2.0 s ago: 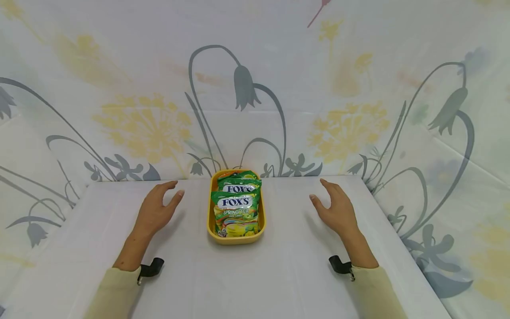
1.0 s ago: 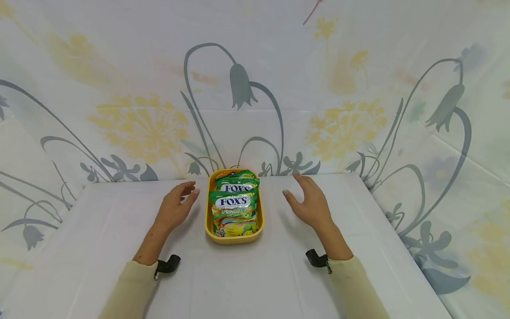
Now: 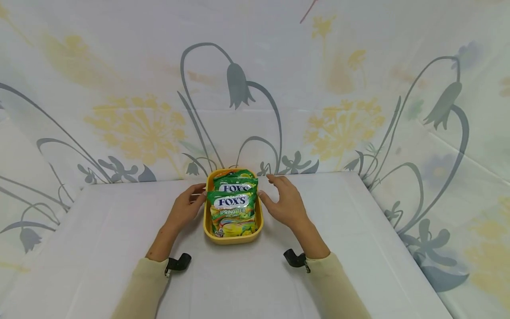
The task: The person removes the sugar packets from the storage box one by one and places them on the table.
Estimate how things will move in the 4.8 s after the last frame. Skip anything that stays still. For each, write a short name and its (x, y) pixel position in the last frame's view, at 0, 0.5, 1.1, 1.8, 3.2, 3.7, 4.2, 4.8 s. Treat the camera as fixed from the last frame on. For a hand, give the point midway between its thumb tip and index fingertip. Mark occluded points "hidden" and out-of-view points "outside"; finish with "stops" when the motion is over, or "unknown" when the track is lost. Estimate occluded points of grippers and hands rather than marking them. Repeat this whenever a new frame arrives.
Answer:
green Fox's candy packet: (233, 214) (233, 214) (232, 214) (229, 212) (228, 214) (228, 212) (232, 205) (240, 194)
right hand: (266, 184) (257, 189) (251, 202) (245, 205) (245, 212) (247, 210) (250, 202) (259, 193)

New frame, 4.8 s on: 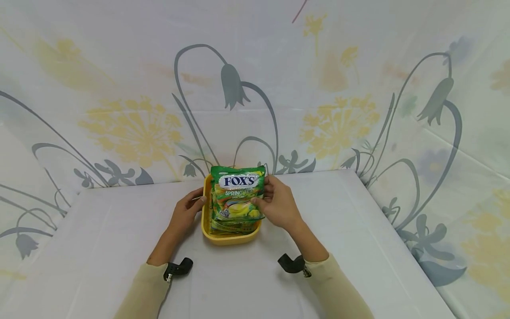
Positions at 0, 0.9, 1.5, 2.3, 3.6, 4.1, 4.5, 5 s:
green Fox's candy packet: (237, 194) (261, 180) (274, 176) (280, 182) (274, 192) stops
right hand: (256, 193) (278, 180) (292, 175) (299, 178) (290, 185) (289, 184) (283, 180) (269, 182)

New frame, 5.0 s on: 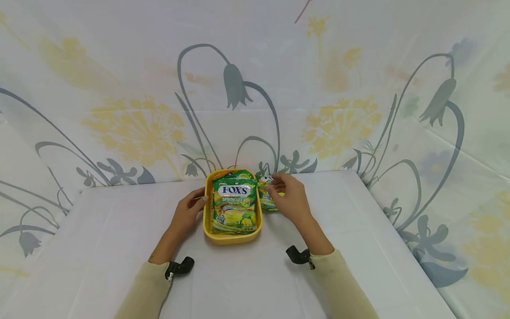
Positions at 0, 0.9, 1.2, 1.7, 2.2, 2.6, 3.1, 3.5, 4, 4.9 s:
right hand: (271, 182) (249, 199) (246, 206) (241, 211) (246, 203) (247, 203) (246, 202) (246, 203) (244, 207) (249, 200)

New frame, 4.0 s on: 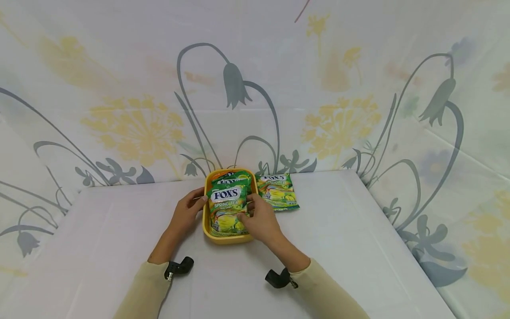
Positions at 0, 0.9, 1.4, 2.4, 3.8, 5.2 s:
green Fox's candy packet: (228, 208) (233, 200) (243, 192) (275, 179) (310, 179) (315, 189)
right hand: (244, 206) (249, 200) (260, 191) (292, 177) (326, 176) (333, 185)

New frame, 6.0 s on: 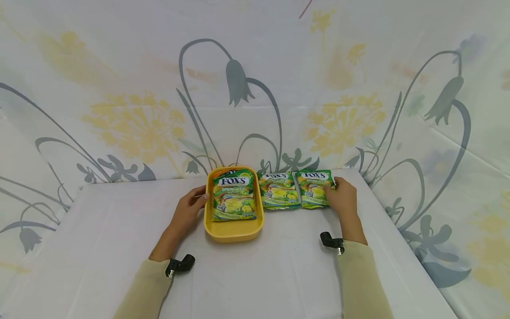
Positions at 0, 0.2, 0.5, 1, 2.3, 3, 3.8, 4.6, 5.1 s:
right hand: (333, 180) (329, 177) (317, 174) (294, 174) (247, 194) (243, 196) (247, 193) (247, 192) (254, 187)

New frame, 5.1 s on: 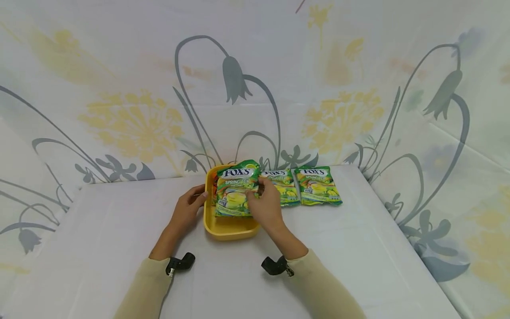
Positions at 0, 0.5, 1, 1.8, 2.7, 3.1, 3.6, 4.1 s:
green Fox's candy packet: (237, 190) (248, 192) (265, 200) (285, 216) (282, 230) stops
right hand: (253, 185) (265, 187) (284, 193) (303, 208) (297, 223) (300, 222) (291, 213) (268, 201)

